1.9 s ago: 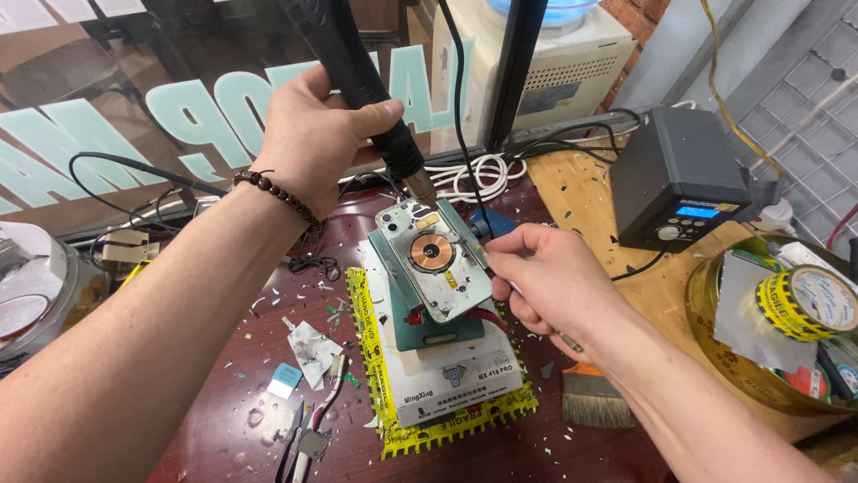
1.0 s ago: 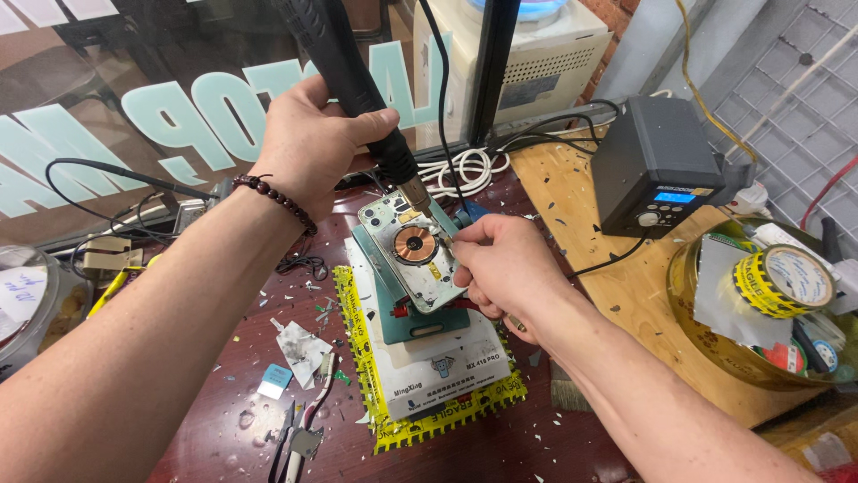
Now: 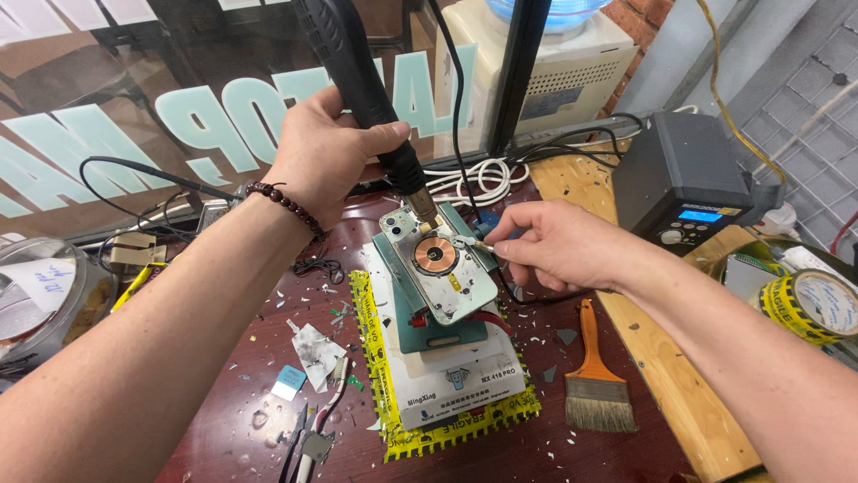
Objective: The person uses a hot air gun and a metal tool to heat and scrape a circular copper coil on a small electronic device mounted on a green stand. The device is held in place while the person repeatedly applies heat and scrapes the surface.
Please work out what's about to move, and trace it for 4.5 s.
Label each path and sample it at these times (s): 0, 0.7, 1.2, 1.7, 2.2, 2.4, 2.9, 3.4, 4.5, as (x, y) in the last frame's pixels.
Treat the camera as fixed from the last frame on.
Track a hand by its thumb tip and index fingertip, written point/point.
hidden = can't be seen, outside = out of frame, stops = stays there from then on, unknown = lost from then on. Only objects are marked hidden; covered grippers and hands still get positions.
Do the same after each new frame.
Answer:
black hot air gun: (370, 105) (370, 111) (367, 108) (279, 179) (277, 204) (275, 206) (275, 210) (268, 214) (287, 262)
thin metal scraper tool: (516, 259) (528, 266) (530, 245) (467, 230) (529, 169) (512, 194) (446, 222) (512, 169) (528, 298)
left hand: (402, 128)/(390, 108) (403, 131)/(393, 112) (394, 126)/(385, 112) (306, 204)/(304, 186) (300, 226)/(301, 200) (298, 229)/(298, 200) (298, 232)/(296, 209) (291, 236)/(292, 207) (309, 284)/(310, 255)
right hand: (500, 248)/(495, 249) (493, 247)/(484, 249) (508, 225)/(502, 222) (456, 246)/(454, 237) (526, 202)/(525, 189) (516, 216)/(503, 208) (439, 234)/(449, 226) (511, 195)/(512, 179) (504, 324)/(529, 324)

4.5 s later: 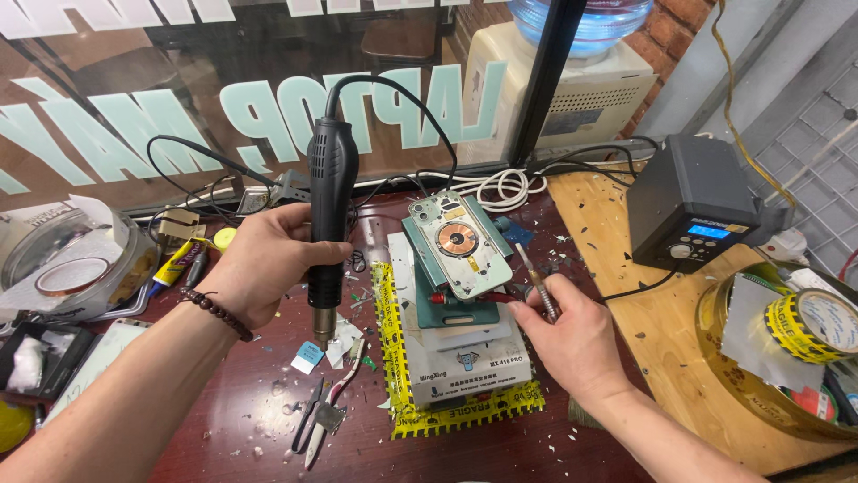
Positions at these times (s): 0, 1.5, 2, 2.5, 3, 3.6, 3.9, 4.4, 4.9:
black hot air gun: (328, 231) (336, 236) (330, 253) (370, 219) (472, 120) stops
thin metal scraper tool: (540, 287) (544, 247) (535, 282) (559, 286) (543, 286) (543, 306) (547, 308) (537, 305) (529, 305)
left hand: (346, 252)/(348, 228) (355, 256)/(356, 231) (350, 274)/(349, 249) (383, 237)/(392, 217) (492, 127)/(489, 115) (491, 133)/(488, 121) (495, 134)/(491, 125) stops
right hand: (517, 309)/(540, 311) (527, 256)/(521, 257) (502, 293)/(519, 305) (551, 288)/(551, 307) (530, 279)/(530, 262) (536, 271)/(529, 265) (537, 272)/(531, 266) (532, 274)/(525, 269) (529, 273)/(518, 265)

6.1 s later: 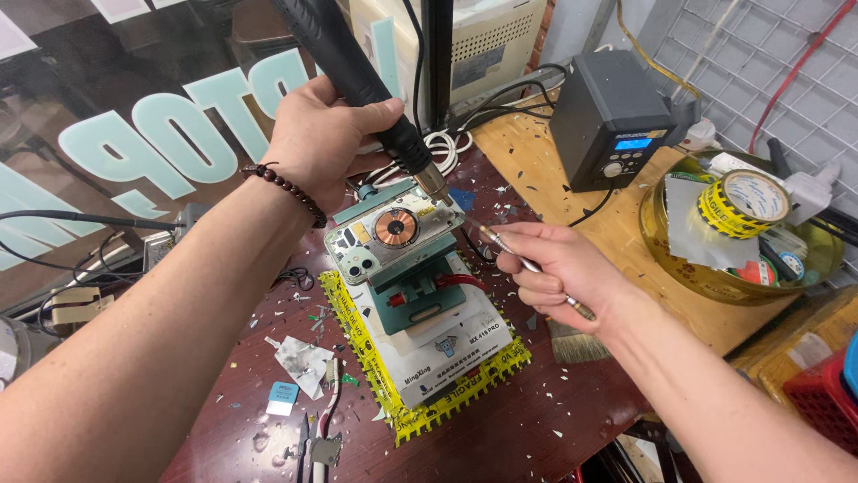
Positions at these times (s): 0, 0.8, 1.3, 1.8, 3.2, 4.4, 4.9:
thin metal scraper tool: (528, 264) (503, 250) (506, 250) (505, 251) (503, 249) (518, 269) (516, 266)
right hand: (510, 237)/(492, 239) (497, 248)/(488, 243) (497, 249)/(487, 245) (493, 244)/(486, 239) (492, 247)/(491, 245) (497, 240)/(495, 250) (498, 239)/(495, 249)

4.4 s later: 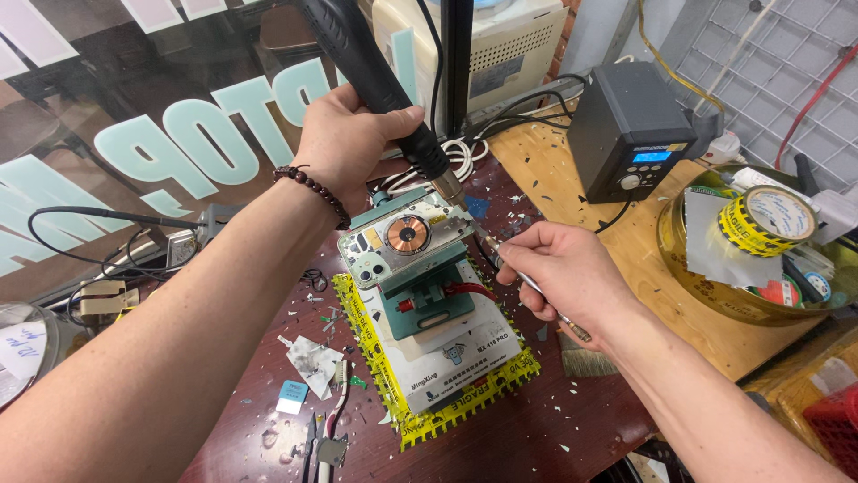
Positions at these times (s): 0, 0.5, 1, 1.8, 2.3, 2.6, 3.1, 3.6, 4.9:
black hot air gun: (387, 98) (388, 102) (389, 104) (372, 103) (378, 102) (387, 111) (377, 102) (370, 104) (344, 167)
thin metal scraper tool: (527, 280) (525, 277) (540, 273) (529, 269) (520, 268) (520, 260) (524, 259) (523, 269) (505, 167)
left hand: (418, 111)/(409, 98) (417, 116)/(409, 106) (420, 118)/(411, 107) (407, 119)/(389, 105) (411, 115)/(396, 104) (420, 124)/(407, 112) (410, 118)/(397, 103) (405, 119)/(390, 106) (363, 189)/(361, 176)
right hand: (506, 250)/(505, 260) (508, 250)/(505, 259) (515, 246)/(512, 255) (509, 248)/(503, 248) (503, 246)/(500, 248) (502, 240)/(501, 246) (508, 235)/(504, 238) (506, 247)/(501, 244) (492, 175)/(511, 208)

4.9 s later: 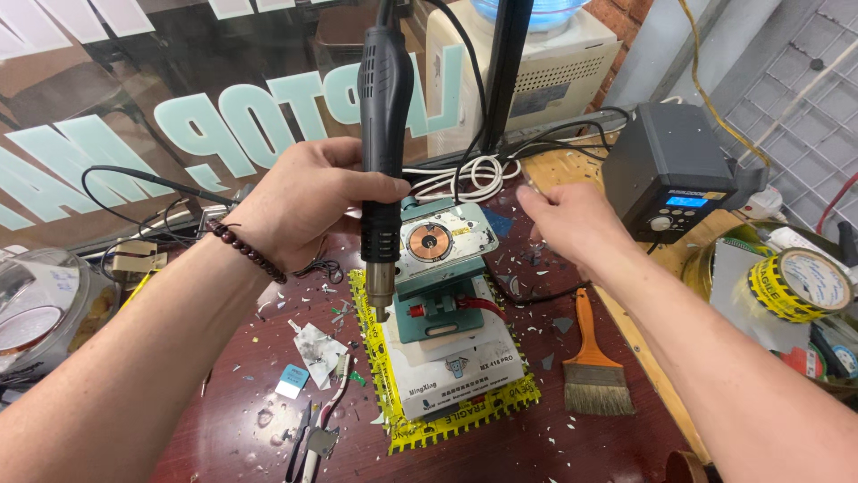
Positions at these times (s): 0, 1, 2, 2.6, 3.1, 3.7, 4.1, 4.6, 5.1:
black hot air gun: (382, 169) (414, 109) (416, 112) (418, 113) (419, 111) (405, 110) stops
thin metal scraper tool: (536, 190) (515, 274) (507, 272) (516, 265) (538, 281) (506, 265) (496, 260) (525, 261) (520, 265)
left hand: (397, 192)/(396, 179) (445, 120)/(429, 110) (445, 125)/(431, 116) (448, 126)/(431, 116) (450, 123)/(435, 111) (435, 124)/(424, 109) (441, 130)/(429, 117) stops
right hand: (523, 197)/(536, 232) (514, 266)/(505, 260) (514, 271)/(504, 262) (517, 265)/(502, 254) (521, 253)/(506, 246) (505, 270)/(498, 265) (500, 266)/(496, 265) (523, 258)/(524, 265) (517, 261)/(521, 267)

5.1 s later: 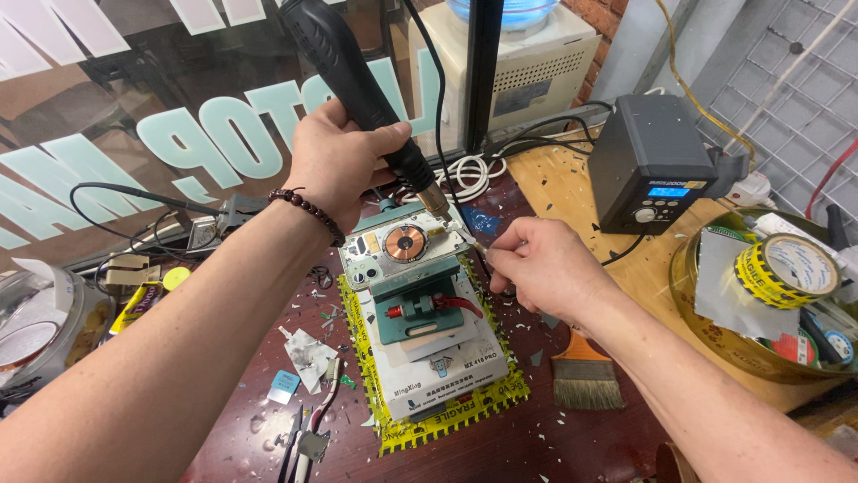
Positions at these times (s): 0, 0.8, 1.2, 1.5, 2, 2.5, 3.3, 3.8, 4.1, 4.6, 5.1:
thin metal scraper tool: (493, 262) (501, 243) (485, 254) (476, 246) (481, 259) (486, 239) (482, 255) (491, 258) (492, 271) (491, 263) (482, 253)
left hand: (407, 127)/(394, 114) (398, 111)/(385, 99) (410, 125)/(396, 110) (416, 128)/(402, 115) (400, 117)/(387, 106) (399, 131)/(386, 117) (409, 127)/(396, 114) (417, 120)/(403, 110) (407, 123)/(395, 110) stops
right hand: (490, 258)/(495, 264) (501, 235)/(500, 240) (483, 253)/(486, 257) (473, 245)/(478, 254) (477, 258)/(482, 267) (489, 241)/(489, 248) (481, 255)/(484, 262) (483, 250)/(487, 255) (483, 251)/(487, 258) (488, 260)/(488, 263) (478, 254)/(479, 257)

